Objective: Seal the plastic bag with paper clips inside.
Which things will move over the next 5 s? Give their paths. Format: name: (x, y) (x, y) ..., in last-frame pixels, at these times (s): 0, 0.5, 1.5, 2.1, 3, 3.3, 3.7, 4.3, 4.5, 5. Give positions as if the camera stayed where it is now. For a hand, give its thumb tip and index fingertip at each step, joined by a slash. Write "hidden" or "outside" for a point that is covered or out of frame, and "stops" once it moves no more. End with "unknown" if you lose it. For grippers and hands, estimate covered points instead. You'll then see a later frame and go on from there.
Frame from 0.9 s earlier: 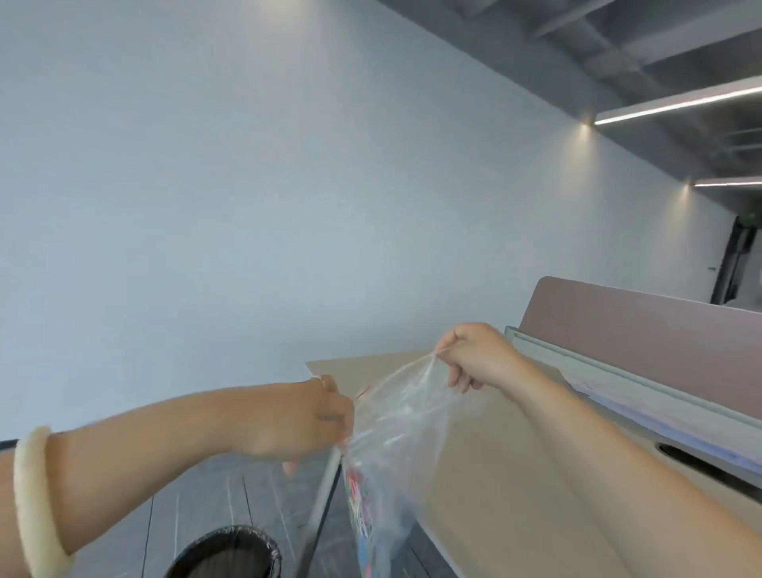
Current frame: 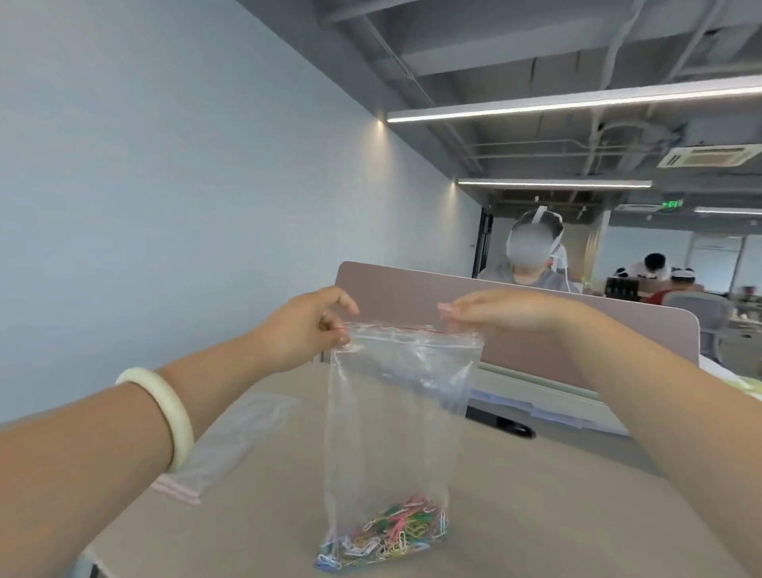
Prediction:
clear zip bag with paper clips: (393, 443) (388, 447) (390, 454) (388, 457) (387, 454) (386, 451) (383, 447) (394, 429) (418, 395) (419, 443)
left hand: (349, 334)/(356, 319) (337, 343)/(331, 349) (342, 348)/(338, 361) (358, 352)/(351, 366) (381, 343)/(369, 365) (383, 342)/(370, 362) (371, 341)/(362, 363) (344, 313)/(344, 332) (357, 298)/(370, 302) (313, 350)/(317, 324)
right hand: (441, 314)/(440, 322) (354, 350)/(370, 356) (348, 353)/(355, 360) (369, 357)/(372, 359) (430, 351)/(434, 360) (454, 356)/(452, 366) (463, 353)/(467, 362) (494, 332)/(474, 337) (518, 309)/(493, 307) (427, 353)/(411, 342)

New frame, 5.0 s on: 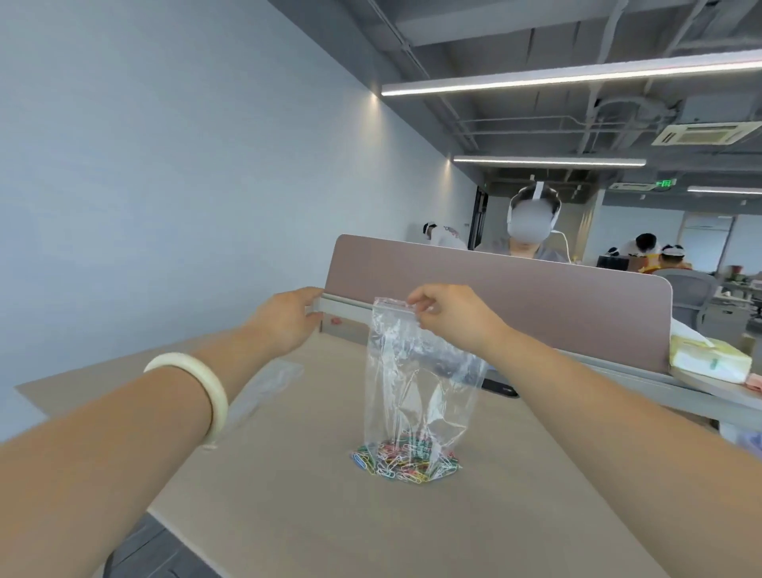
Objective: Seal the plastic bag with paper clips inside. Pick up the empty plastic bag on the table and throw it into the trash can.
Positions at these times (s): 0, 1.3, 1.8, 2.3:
clear zip bag with paper clips: (414, 396) (388, 417) hidden hidden
empty clear zip bags: (256, 396) (206, 411) (46, 352) outside
left hand: (318, 308)/(321, 286) (182, 371)/(178, 360) (56, 285)/(77, 266) outside
right hand: (423, 309)/(407, 301) (254, 379)/(286, 355) (90, 358)/(113, 294) outside

